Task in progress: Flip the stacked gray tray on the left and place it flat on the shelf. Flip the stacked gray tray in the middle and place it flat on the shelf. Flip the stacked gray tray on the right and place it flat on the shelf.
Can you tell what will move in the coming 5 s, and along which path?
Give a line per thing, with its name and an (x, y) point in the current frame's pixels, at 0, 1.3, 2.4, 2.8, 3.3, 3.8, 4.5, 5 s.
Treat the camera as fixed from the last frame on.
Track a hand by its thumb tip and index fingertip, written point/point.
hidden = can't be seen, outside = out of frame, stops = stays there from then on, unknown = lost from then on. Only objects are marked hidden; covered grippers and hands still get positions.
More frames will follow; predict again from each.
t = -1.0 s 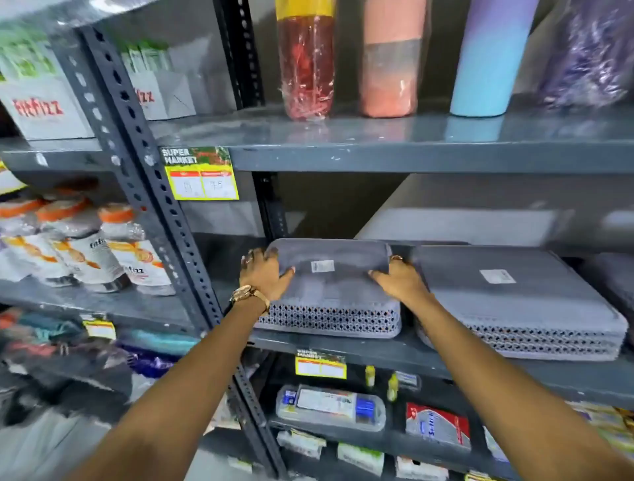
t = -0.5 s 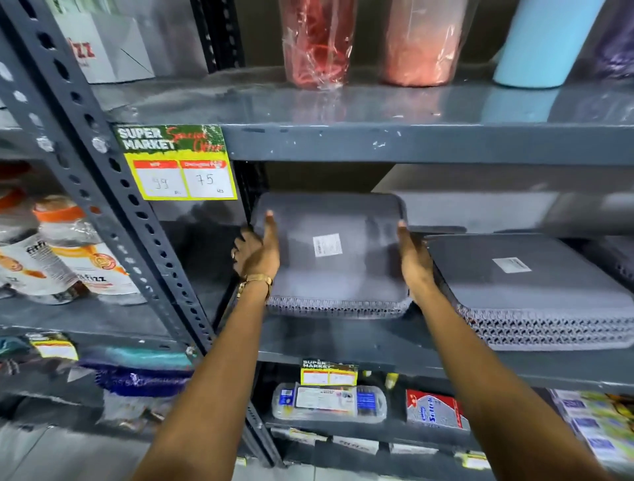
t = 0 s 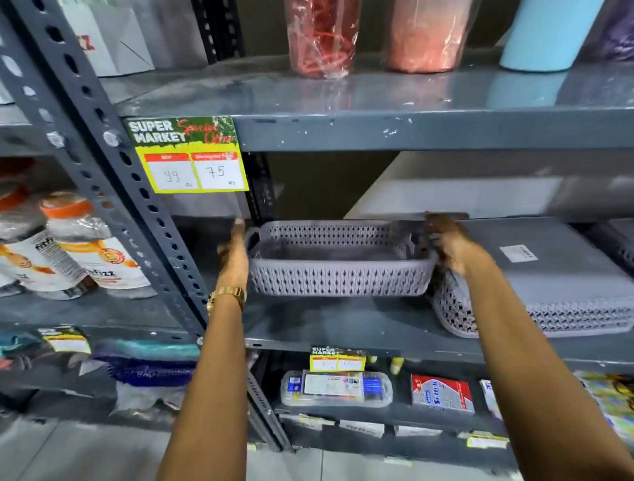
gray perforated tray stack: (341, 258) (296, 271) stops
gray perforated tray stack: (540, 276) (525, 271) (537, 280) stops
gray perforated tray stack: (616, 241) (616, 241) (616, 241) (616, 241) outside outside outside outside
left hand: (244, 214)/(255, 240) (490, 239)/(454, 256) (490, 270)/(470, 289) (566, 274)/(517, 248) outside outside outside outside
right hand: (420, 215)/(411, 231) (588, 239)/(589, 246) outside/(628, 292) outside outside outside outside outside

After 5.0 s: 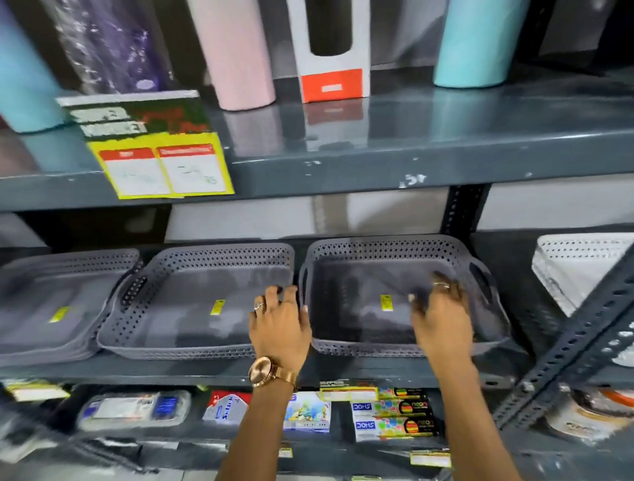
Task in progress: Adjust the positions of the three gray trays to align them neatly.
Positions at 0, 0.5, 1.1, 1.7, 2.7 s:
gray perforated tray stack: (54, 307) (64, 307) (105, 280) (83, 306) (81, 308)
gray perforated tray stack: (206, 300) (206, 300) (210, 280) (198, 310) (191, 318)
gray perforated tray stack: (398, 295) (370, 299) (358, 274) (367, 308) (365, 316)
left hand: (302, 308)/(292, 289) (113, 330)/(86, 302) (128, 291)/(128, 275) (107, 326)/(106, 307) (100, 330)/(100, 312)
right hand: (413, 301)/(434, 282) (271, 302)/(308, 305) (287, 276)/(308, 277) (286, 309)/(310, 314) (284, 319)/(306, 324)

